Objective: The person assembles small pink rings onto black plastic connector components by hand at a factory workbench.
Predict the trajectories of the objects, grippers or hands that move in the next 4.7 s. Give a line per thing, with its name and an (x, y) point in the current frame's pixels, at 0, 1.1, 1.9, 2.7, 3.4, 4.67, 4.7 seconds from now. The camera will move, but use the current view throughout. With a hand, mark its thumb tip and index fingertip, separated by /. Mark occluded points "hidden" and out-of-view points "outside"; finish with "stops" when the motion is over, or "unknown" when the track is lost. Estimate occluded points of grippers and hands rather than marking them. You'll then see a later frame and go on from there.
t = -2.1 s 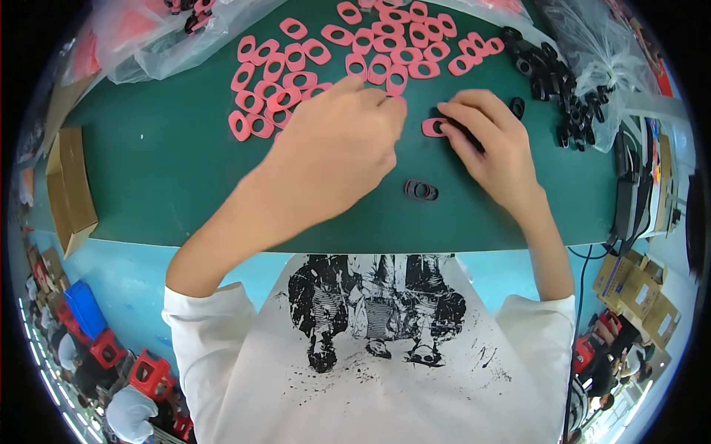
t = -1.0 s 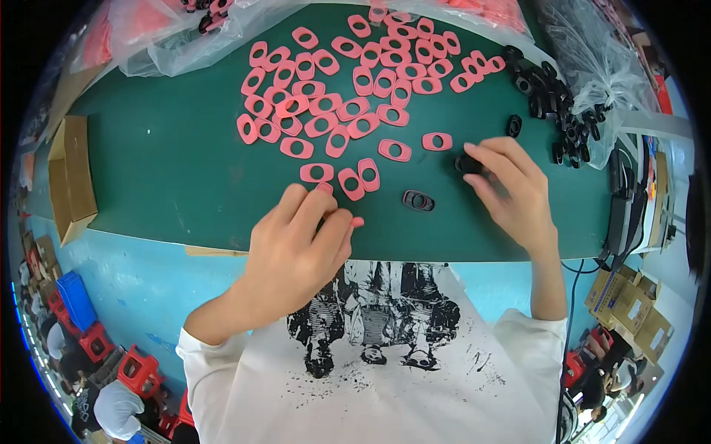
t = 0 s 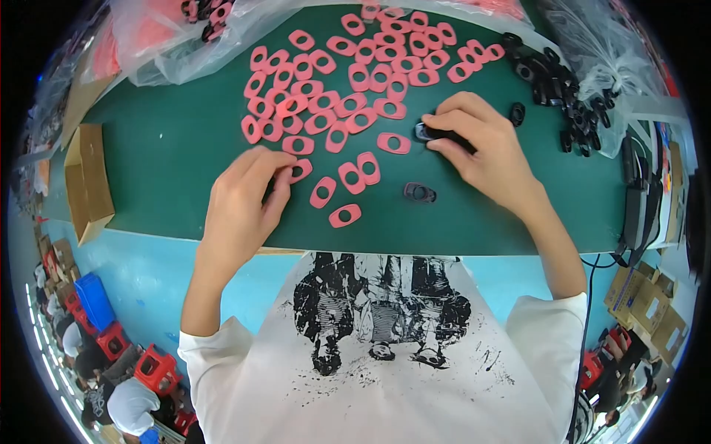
black plastic connector: (517, 113) (488, 130) hidden (485, 149) stops
pink oval ring: (298, 171) (265, 188) hidden hidden (269, 184) stops
pink oval ring: (298, 144) (298, 144) (313, 149) (311, 153) stops
pink oval ring: (337, 137) (337, 137) (337, 137) (353, 139) (362, 137) stops
left hand: (289, 175)/(287, 166) (252, 187)/(251, 186) (304, 156)/(302, 147) (318, 143)/(324, 123) (236, 154)/(232, 139) (257, 134)/(257, 127) (256, 135)/(257, 127)
right hand: (436, 142)/(430, 120) (490, 147)/(493, 129) (381, 129)/(371, 113) (366, 146)/(351, 121) (418, 118)/(419, 105) (373, 112)/(366, 97) (369, 111)/(363, 96)

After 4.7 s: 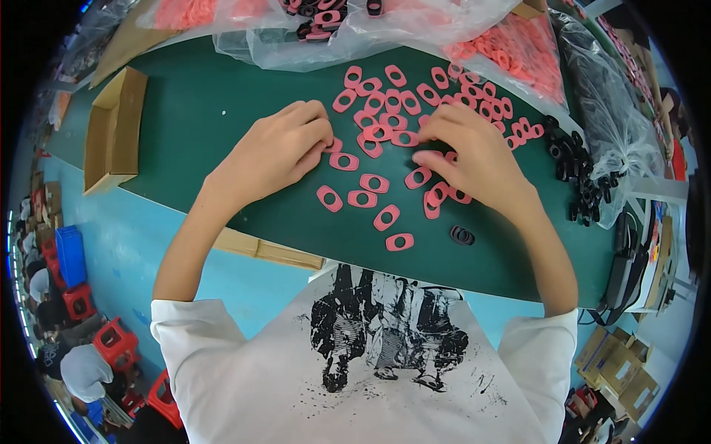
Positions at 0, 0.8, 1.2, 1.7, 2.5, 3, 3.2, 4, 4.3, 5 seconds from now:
left hand: (316, 148)/(320, 141) (319, 133)/(323, 123) (354, 128)/(361, 119) (339, 116)/(333, 111) (320, 92)/(318, 84) (368, 119)/(388, 109) (371, 101)/(390, 92) (384, 69)/(386, 64) (397, 93)/(401, 82) (389, 113)/(392, 97)
right hand: (425, 157)/(425, 142) (408, 159)/(403, 147) (399, 149)/(400, 142) (382, 113)/(386, 94) (424, 85)/(422, 76) (415, 109)/(403, 91) (418, 100)/(400, 74) (425, 131)/(433, 119) (429, 130)/(427, 119) (421, 133)/(420, 120)

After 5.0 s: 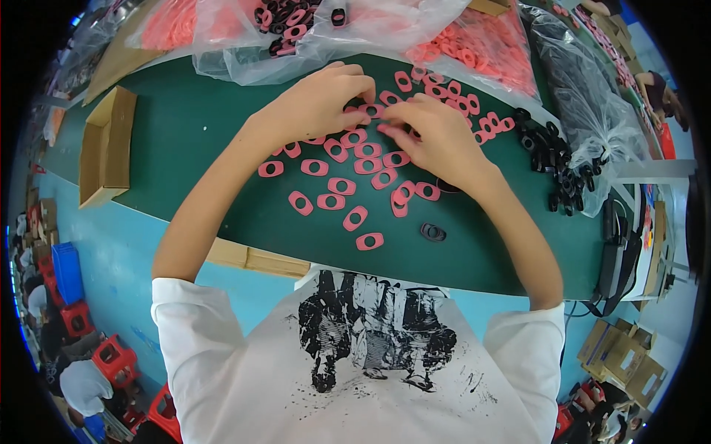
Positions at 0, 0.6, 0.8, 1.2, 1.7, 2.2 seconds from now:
pink oval ring: (399, 203) (399, 203) (399, 203) (403, 185) (397, 202) (394, 217)
left hand: (361, 120)/(363, 104) (360, 145)/(373, 97) (356, 158)/(373, 111) (318, 142)/(338, 98) (327, 112)/(336, 100) (319, 101)/(320, 91)
right hand: (393, 137)/(391, 124) (446, 150)/(442, 137) (420, 194)/(420, 179) (412, 186)/(412, 176) (410, 203)/(398, 193) (476, 208)/(470, 195)

